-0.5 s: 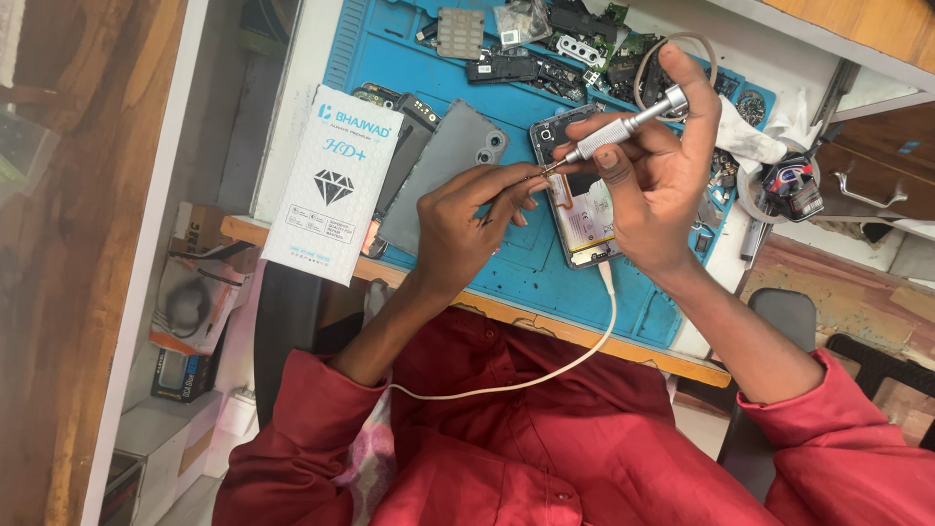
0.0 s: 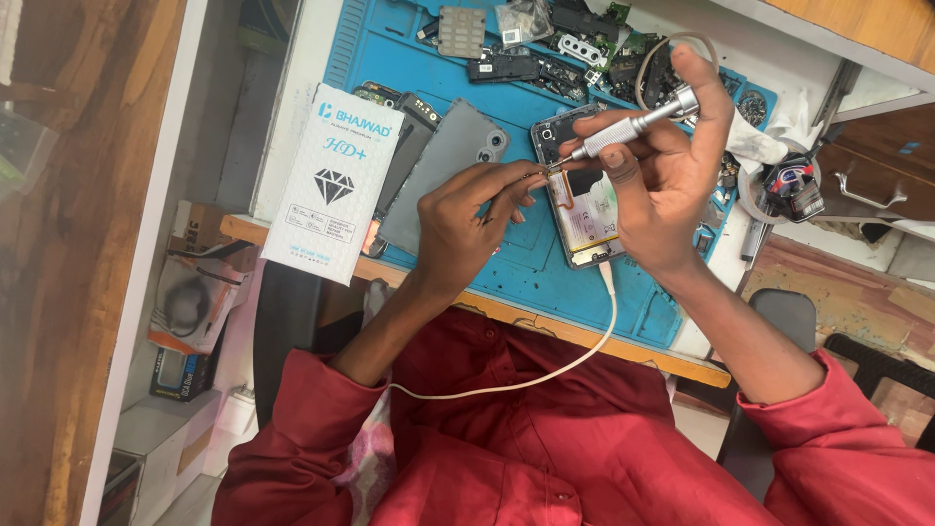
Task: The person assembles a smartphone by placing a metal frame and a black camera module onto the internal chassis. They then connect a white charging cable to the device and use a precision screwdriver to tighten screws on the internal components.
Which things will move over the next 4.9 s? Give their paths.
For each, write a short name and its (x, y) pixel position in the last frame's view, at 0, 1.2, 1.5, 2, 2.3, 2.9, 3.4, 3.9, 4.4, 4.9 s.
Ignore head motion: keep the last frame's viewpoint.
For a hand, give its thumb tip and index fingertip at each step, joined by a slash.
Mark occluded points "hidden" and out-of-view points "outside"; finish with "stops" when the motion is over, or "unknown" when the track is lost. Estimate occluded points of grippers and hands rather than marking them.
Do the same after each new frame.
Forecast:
silver precision screwdriver: (625, 130) (623, 135) (622, 137) (622, 137) (628, 134) (624, 135) (628, 89) (615, 84) stops
left hand: (534, 183)/(538, 164) (517, 180)/(533, 162) (521, 184)/(537, 167) (529, 184)/(538, 169) (530, 186)/(537, 169) (528, 184)/(537, 168) (516, 174)/(525, 154) (524, 176)/(528, 157) stops
right hand: (607, 150)/(682, 65) (601, 160)/(674, 75) (596, 161)/(669, 75) (598, 161)/(669, 74) (608, 158)/(681, 72) (602, 159)/(673, 72) (612, 101)/(684, 33) (596, 99)/(654, 37) (592, 102)/(644, 38) (595, 101)/(655, 34)

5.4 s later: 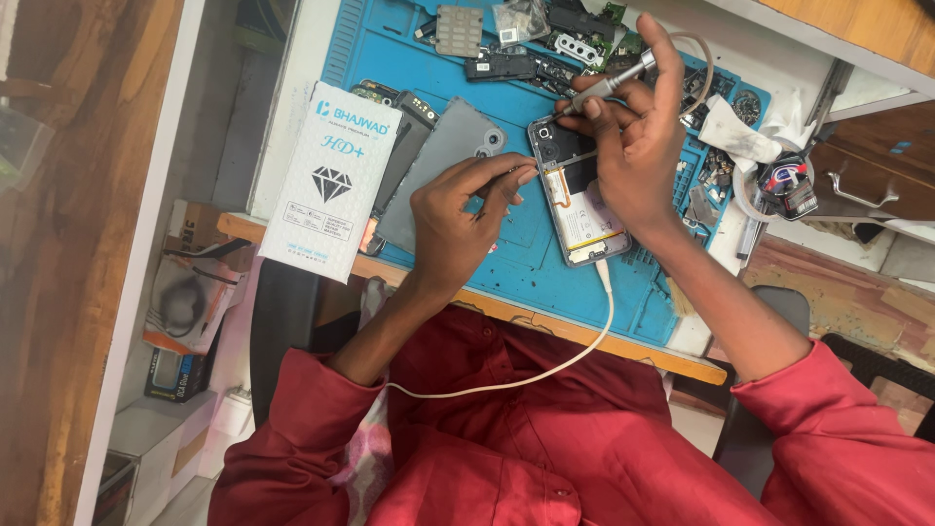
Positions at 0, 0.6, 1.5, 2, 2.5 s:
silver precision screwdriver: (608, 86) (610, 86) (571, 111) (574, 105) (573, 103)
right hand: (589, 103)/(647, 38) (592, 100)/(654, 36) (569, 123)/(575, 68) stops

